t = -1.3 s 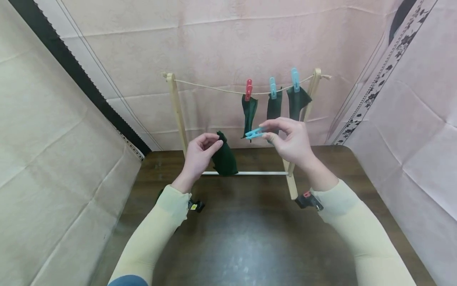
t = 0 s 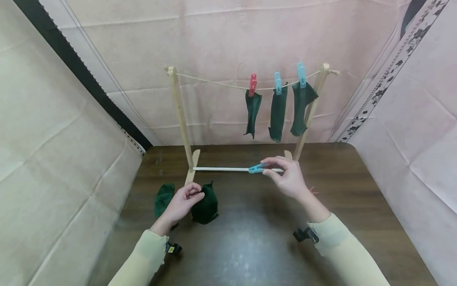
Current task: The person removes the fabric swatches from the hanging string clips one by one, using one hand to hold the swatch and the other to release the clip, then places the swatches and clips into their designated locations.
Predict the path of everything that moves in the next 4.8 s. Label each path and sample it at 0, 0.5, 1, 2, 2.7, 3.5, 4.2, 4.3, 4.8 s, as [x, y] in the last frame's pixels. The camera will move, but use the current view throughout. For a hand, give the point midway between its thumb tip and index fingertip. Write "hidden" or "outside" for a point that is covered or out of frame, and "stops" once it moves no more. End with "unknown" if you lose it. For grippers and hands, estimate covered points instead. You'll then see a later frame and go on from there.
blue clothespin: [258, 168] [257, 168] [263, 171] [288, 188] [305, 201] [312, 201] stops
left hand: [201, 193] [190, 189] [192, 184] [195, 179] [200, 178] [202, 178] stops
right hand: [260, 167] [260, 167] [266, 170] [291, 188] [309, 199] [317, 201] [318, 202] [318, 203] [321, 198]

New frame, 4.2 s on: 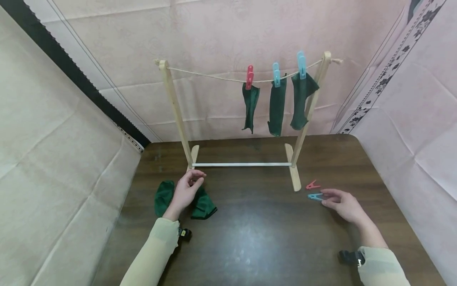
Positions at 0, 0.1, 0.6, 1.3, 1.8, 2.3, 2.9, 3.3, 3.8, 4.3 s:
left hand: [202, 175] [202, 175] [201, 172] [208, 155] [220, 140] [230, 111] [239, 91] [243, 89] stops
right hand: [320, 197] [320, 197] [322, 193] [317, 166] [297, 148] [270, 118] [259, 76] [255, 60] [243, 62] [244, 70]

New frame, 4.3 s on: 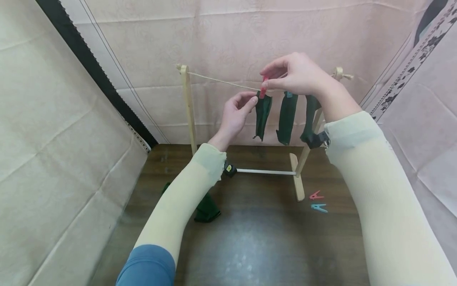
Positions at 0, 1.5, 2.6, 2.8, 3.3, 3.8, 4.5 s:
red clothespin: [264, 87] [265, 88] [267, 86] [268, 83] [267, 78] [269, 79] [272, 82]
right hand: [260, 79] [264, 83] [268, 79] [269, 75] [270, 67] [272, 69] [275, 73]

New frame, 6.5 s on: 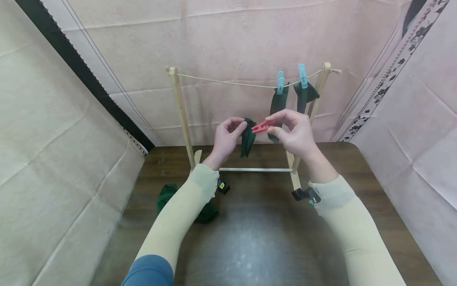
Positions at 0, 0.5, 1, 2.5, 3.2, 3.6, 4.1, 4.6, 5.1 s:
dark green fabric swatch: [248, 138] [248, 139] [248, 142] [234, 164] [223, 185] [217, 185] [220, 190] stops
red clothespin: [261, 127] [263, 130] [264, 137] [266, 158] [268, 169] [271, 171] [274, 173] [283, 178] [294, 185]
left hand: [245, 122] [244, 123] [244, 128] [233, 155] [217, 170] [207, 172] [204, 172] [206, 170] [210, 169]
right hand: [265, 124] [267, 128] [268, 134] [269, 156] [270, 167] [274, 170] [277, 172] [286, 178] [296, 182]

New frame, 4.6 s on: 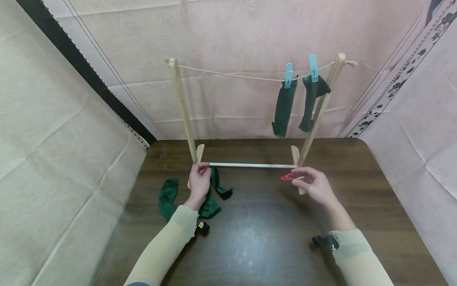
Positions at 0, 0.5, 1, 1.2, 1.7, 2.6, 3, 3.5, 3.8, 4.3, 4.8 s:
red clothespin: [288, 176] [300, 184] [315, 188] [323, 190] [329, 193] [334, 195] stops
left hand: [208, 166] [212, 165] [215, 168] [216, 169] [219, 170] [218, 171] [218, 171] [217, 172] [217, 170] [221, 163] [230, 150]
right hand: [291, 176] [302, 181] [319, 187] [326, 190] [335, 193] [338, 194] [338, 196] [337, 197] [340, 193] [337, 170] [331, 144]

